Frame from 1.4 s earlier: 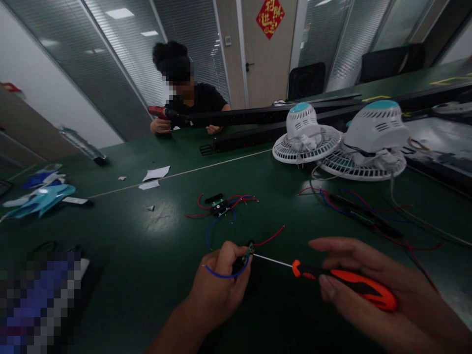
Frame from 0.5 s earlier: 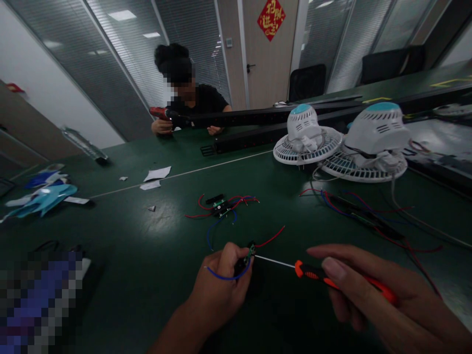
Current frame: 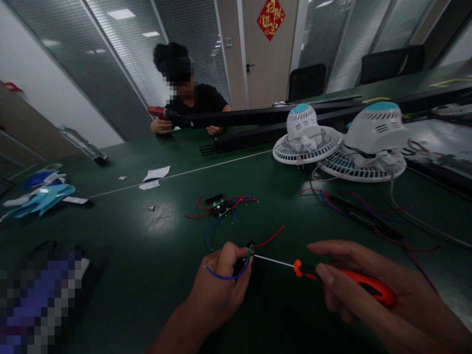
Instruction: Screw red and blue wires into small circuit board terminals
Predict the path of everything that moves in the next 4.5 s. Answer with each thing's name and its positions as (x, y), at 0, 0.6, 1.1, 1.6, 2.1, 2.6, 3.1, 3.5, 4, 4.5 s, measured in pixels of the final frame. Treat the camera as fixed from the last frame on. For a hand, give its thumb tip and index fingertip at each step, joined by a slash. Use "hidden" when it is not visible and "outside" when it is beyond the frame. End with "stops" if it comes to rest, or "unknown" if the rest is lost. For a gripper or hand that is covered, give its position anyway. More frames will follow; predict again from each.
right hand: (325, 266)/(312, 258) (324, 267)/(313, 255) (323, 268)/(314, 253) (321, 274)/(313, 253) (321, 272)/(314, 251) (343, 258)/(313, 253) (325, 267)/(312, 249) (326, 269)/(314, 250) (323, 272)/(314, 250) (320, 275)/(315, 251)

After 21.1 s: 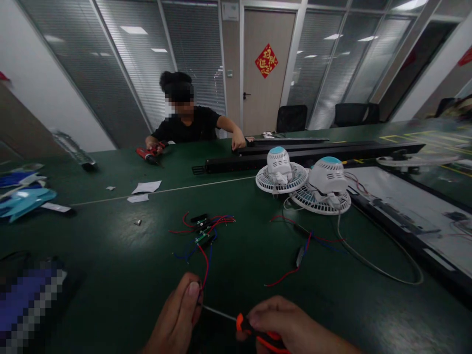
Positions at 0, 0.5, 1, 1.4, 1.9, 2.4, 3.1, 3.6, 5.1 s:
orange and black screwdriver: (257, 329) (261, 328) (260, 329) (260, 330) (255, 310) (255, 312) stops
left hand: (206, 282)/(210, 298) (207, 277)/(213, 279) (211, 277)/(214, 289) (212, 276)/(212, 290) (205, 268)/(209, 281) (204, 270)/(207, 286) stops
right hand: (254, 323)/(244, 346) (256, 309)/(248, 328) unknown

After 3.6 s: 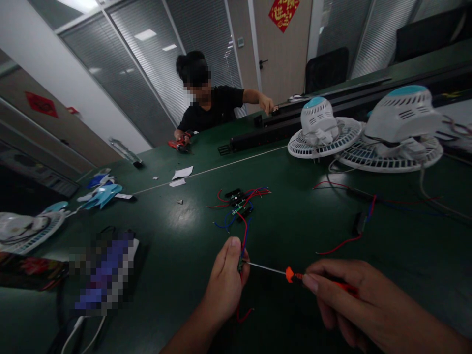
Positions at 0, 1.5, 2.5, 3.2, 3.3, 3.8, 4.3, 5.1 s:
orange and black screwdriver: (308, 280) (308, 280) (312, 281) (312, 288) (312, 288) (311, 288) (310, 287) (319, 292)
right hand: (301, 281)/(314, 309) (304, 285)/(309, 306) (305, 278)/(307, 297) (304, 288)/(310, 307) (303, 289)/(308, 307) (308, 288)/(314, 319) (307, 290)/(318, 322) (312, 285)/(329, 327)

